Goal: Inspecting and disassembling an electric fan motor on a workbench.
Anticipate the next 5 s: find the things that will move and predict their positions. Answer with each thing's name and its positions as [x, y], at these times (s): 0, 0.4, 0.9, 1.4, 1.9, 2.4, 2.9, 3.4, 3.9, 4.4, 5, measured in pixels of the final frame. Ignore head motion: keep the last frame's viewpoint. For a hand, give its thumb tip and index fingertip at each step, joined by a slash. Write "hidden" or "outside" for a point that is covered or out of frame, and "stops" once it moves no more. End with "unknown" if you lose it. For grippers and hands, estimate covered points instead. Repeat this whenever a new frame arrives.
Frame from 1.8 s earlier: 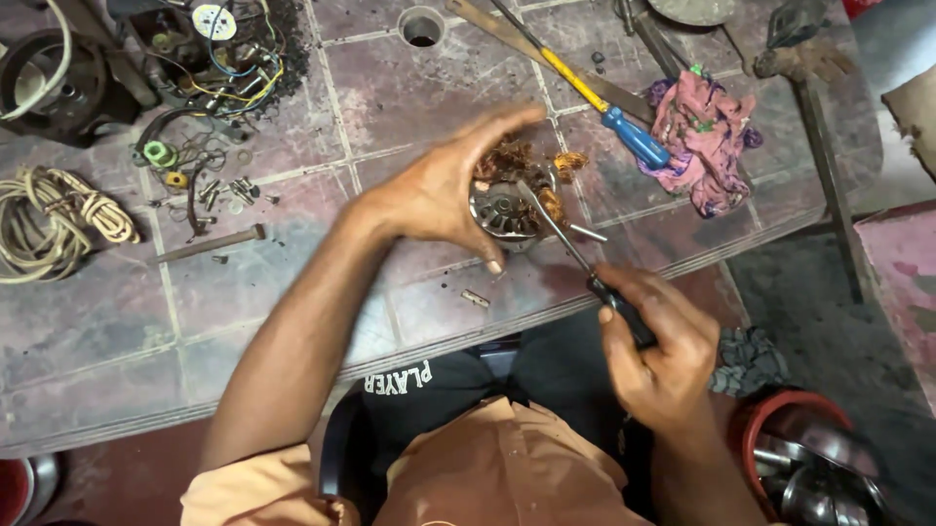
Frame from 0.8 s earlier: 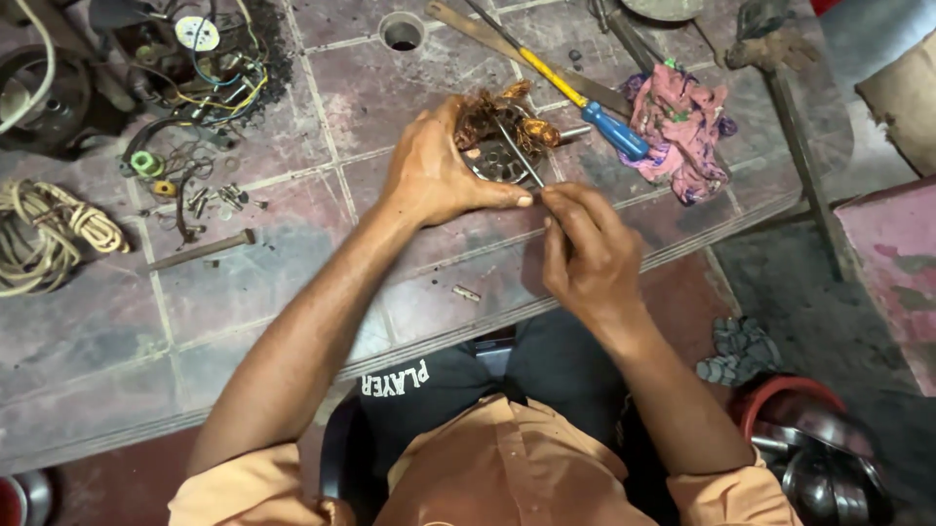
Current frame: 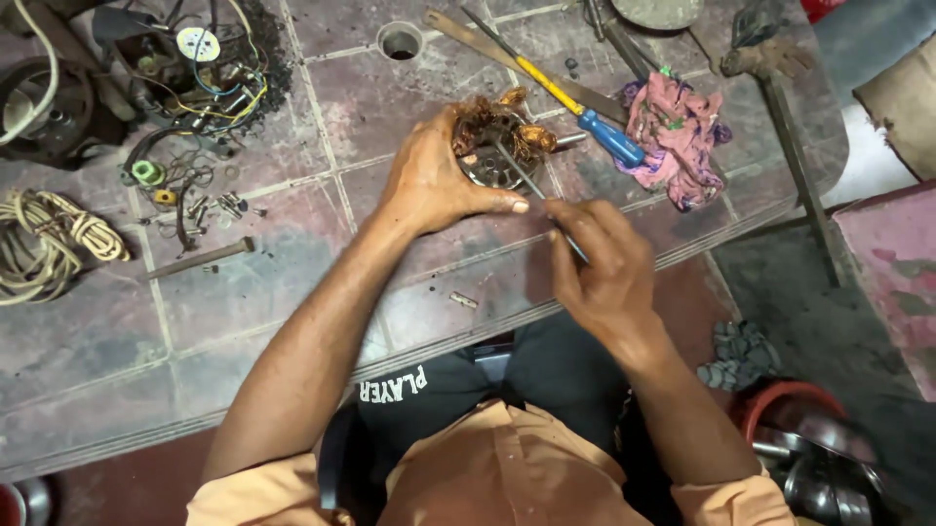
metal fan motor: [494, 149] [495, 147] [504, 144] [508, 155] [507, 152] [503, 149] [464, 145] [455, 135] [457, 142] [467, 151] [467, 144]
black-handled screwdriver: [543, 200] [524, 184] [536, 200] [590, 177] [544, 197] [546, 173] [581, 156] [568, 159] [578, 166] [589, 173] [589, 173]
copper wire bundle: [535, 139] [535, 132] [544, 132] [540, 135] [543, 132] [541, 132] [501, 136] [473, 143] [462, 170] [496, 186] [506, 198]
left hand: [520, 209]/[473, 110] [526, 207]/[460, 110] [542, 190]/[475, 105] [534, 211]/[475, 112] [535, 201]/[479, 107] [524, 203]/[476, 102] [466, 201]/[441, 89] [498, 175]/[404, 35] [468, 229]/[450, 37] [465, 120]/[452, 98] [486, 156]/[454, 84]
right hand: [558, 229]/[554, 205] [538, 223]/[532, 192] [538, 225]/[544, 199] [603, 202]/[607, 173] [563, 231]/[557, 203] [570, 206]/[561, 183] [583, 193]/[595, 155] [595, 204]/[580, 167] [511, 157]/[506, 98] [497, 204]/[504, 197] [495, 215]/[507, 191]

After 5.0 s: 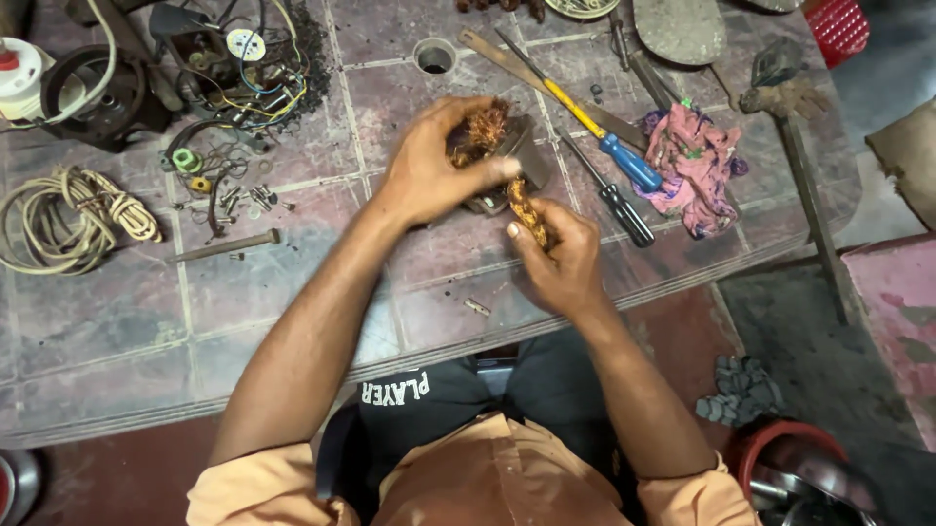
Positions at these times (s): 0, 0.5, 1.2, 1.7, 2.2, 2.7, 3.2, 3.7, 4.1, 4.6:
metal fan motor: [494, 158] [495, 160] [490, 169] [490, 174] [487, 174] [495, 175] [499, 177] [496, 170] stops
left hand: [512, 169]/[487, 101] [515, 176]/[502, 102] [474, 121]/[468, 123] [517, 154]/[462, 135] [499, 129]/[456, 141] [473, 162]/[478, 135] [468, 166]/[471, 135] [468, 168]/[487, 87] [519, 113]/[524, 127] [520, 117]/[522, 132]

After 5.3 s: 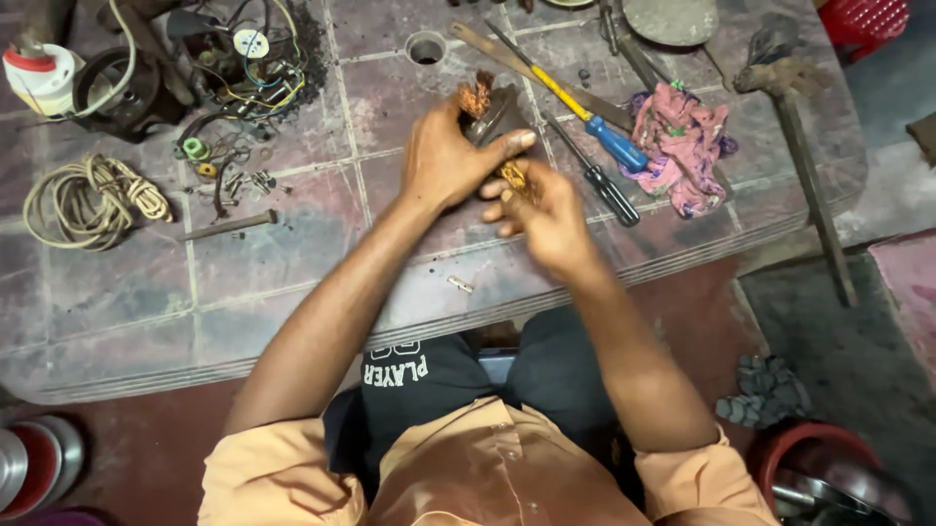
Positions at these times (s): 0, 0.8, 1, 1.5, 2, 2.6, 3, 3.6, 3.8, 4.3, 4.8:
metal fan motor: [490, 120] [474, 133] [475, 134] [470, 108] [447, 123] [462, 111] [472, 106] [468, 117] [465, 119] [485, 116] [494, 122]
copper wire bundle: [513, 175] [477, 168] [478, 165] [491, 148] [451, 114] [457, 77] [492, 66] [506, 91] [510, 99] [520, 117] [507, 153]
left hand: [528, 142]/[482, 112] [482, 148]/[479, 122] [483, 146]/[478, 122] [473, 86]/[473, 98] [458, 69]/[427, 35] [485, 78]/[469, 48] [496, 69]/[487, 41] [504, 101]/[496, 58] [498, 90]/[467, 39] [496, 163]/[477, 55] [501, 170]/[477, 52]
right hand: [504, 189]/[495, 175] [474, 184]/[482, 209] [475, 186]/[494, 198] [504, 203]/[513, 138] [445, 128]/[450, 123] [439, 86]/[449, 71] [487, 75]/[474, 92] [470, 108]/[471, 121] [459, 93]/[466, 97] [552, 124]/[549, 91] [512, 173]/[520, 171]

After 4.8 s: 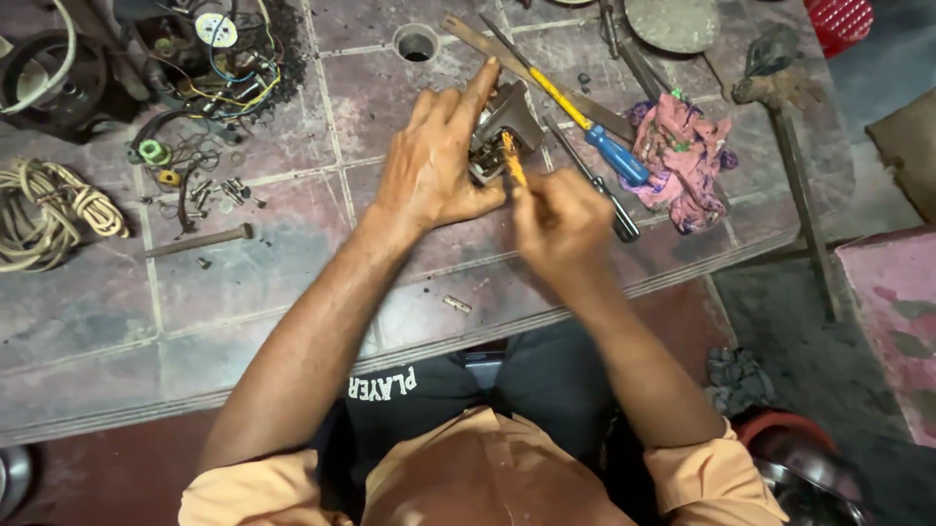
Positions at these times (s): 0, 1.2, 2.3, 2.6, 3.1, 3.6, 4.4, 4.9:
metal fan motor: [502, 131] [488, 129] [488, 129] [488, 129] [488, 129] [488, 129] [496, 105] [485, 104]
copper wire bundle: [515, 165] [494, 167] [501, 164] [499, 161] [495, 167] [504, 171] [513, 141] [505, 138]
left hand: [505, 180]/[486, 56] [520, 184]/[479, 190] [450, 177]/[461, 193] [466, 188]/[482, 198] [500, 181]/[514, 172] [515, 209]/[503, 208] [491, 138]/[476, 103] [482, 124]/[465, 84]
right hand: [520, 187]/[528, 184] [495, 218]/[503, 186] [518, 185]/[513, 179] [520, 187]/[513, 179] [510, 236]/[516, 196] [532, 207]/[538, 171] [524, 149]/[532, 172] [524, 144]/[512, 162]

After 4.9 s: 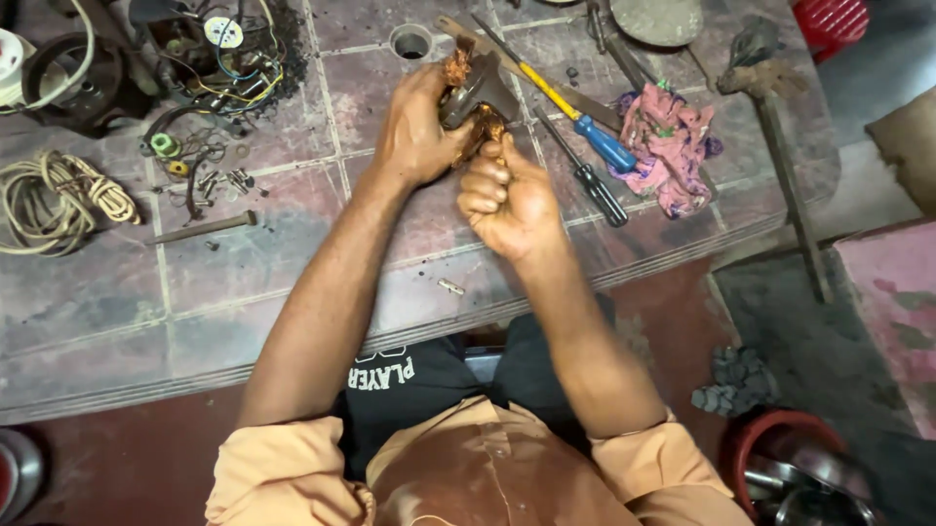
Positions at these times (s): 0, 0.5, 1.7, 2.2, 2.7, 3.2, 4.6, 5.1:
metal fan motor: [474, 99] [459, 99] [459, 90] [446, 94] [459, 97] [481, 81] [445, 80] [411, 64]
copper wire bundle: [491, 129] [457, 132] [485, 67] [474, 103] [463, 138] hidden [549, 98] [484, 130]
left hand: [471, 118]/[454, 81] [451, 118]/[437, 80] [470, 85]/[457, 48] [465, 89]/[453, 55] [441, 121]/[435, 14] [499, 66]/[469, 30] [449, 33]/[414, 23] [429, 97]/[416, 78]
right hand: [510, 135]/[498, 151] [471, 204]/[437, 180] [515, 51]/[491, 65] [454, 115]/[447, 121] [471, 133]/[470, 131] [440, 165]/[455, 163] [600, 130]/[576, 144] [598, 48]/[568, 91]

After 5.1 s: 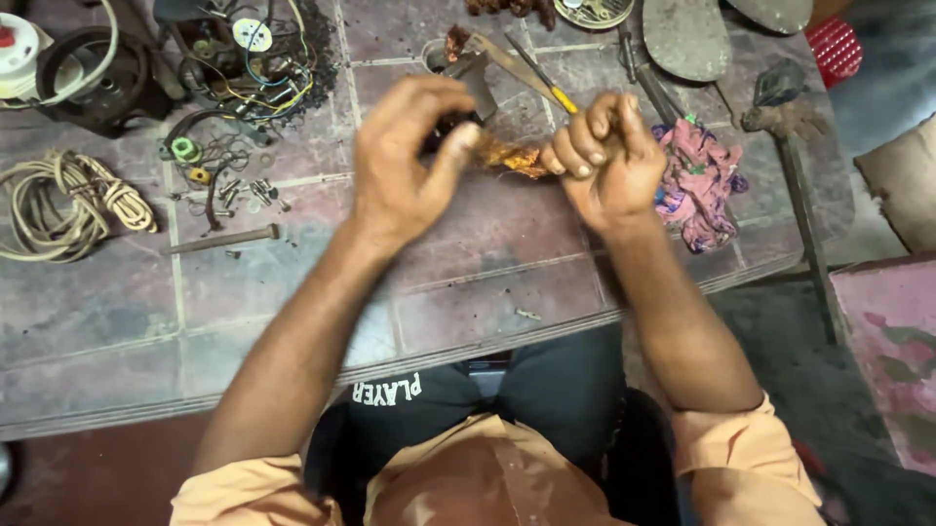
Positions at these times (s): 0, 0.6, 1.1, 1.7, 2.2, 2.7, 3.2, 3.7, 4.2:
copper wire bundle: [515, 158] [508, 180] [516, 176] [514, 161] [523, 141] [510, 159] [505, 133] [492, 132] [473, 142]
left hand: [472, 126]/[460, 105] [502, 196]/[501, 181] [498, 182]/[497, 165] [489, 164]/[485, 158] [483, 149]/[471, 140] [478, 139]/[472, 136] [467, 130]/[463, 131] [479, 147]/[471, 144] [449, 121]/[436, 125]
right hand: [641, 93]/[605, 131] [612, 99]/[567, 137] [582, 99]/[559, 119] [538, 152]/[544, 77] [496, 172]/[505, 141] [515, 157]/[492, 136] [523, 175]/[502, 114] [509, 158]/[494, 127] [500, 169]/[486, 161]

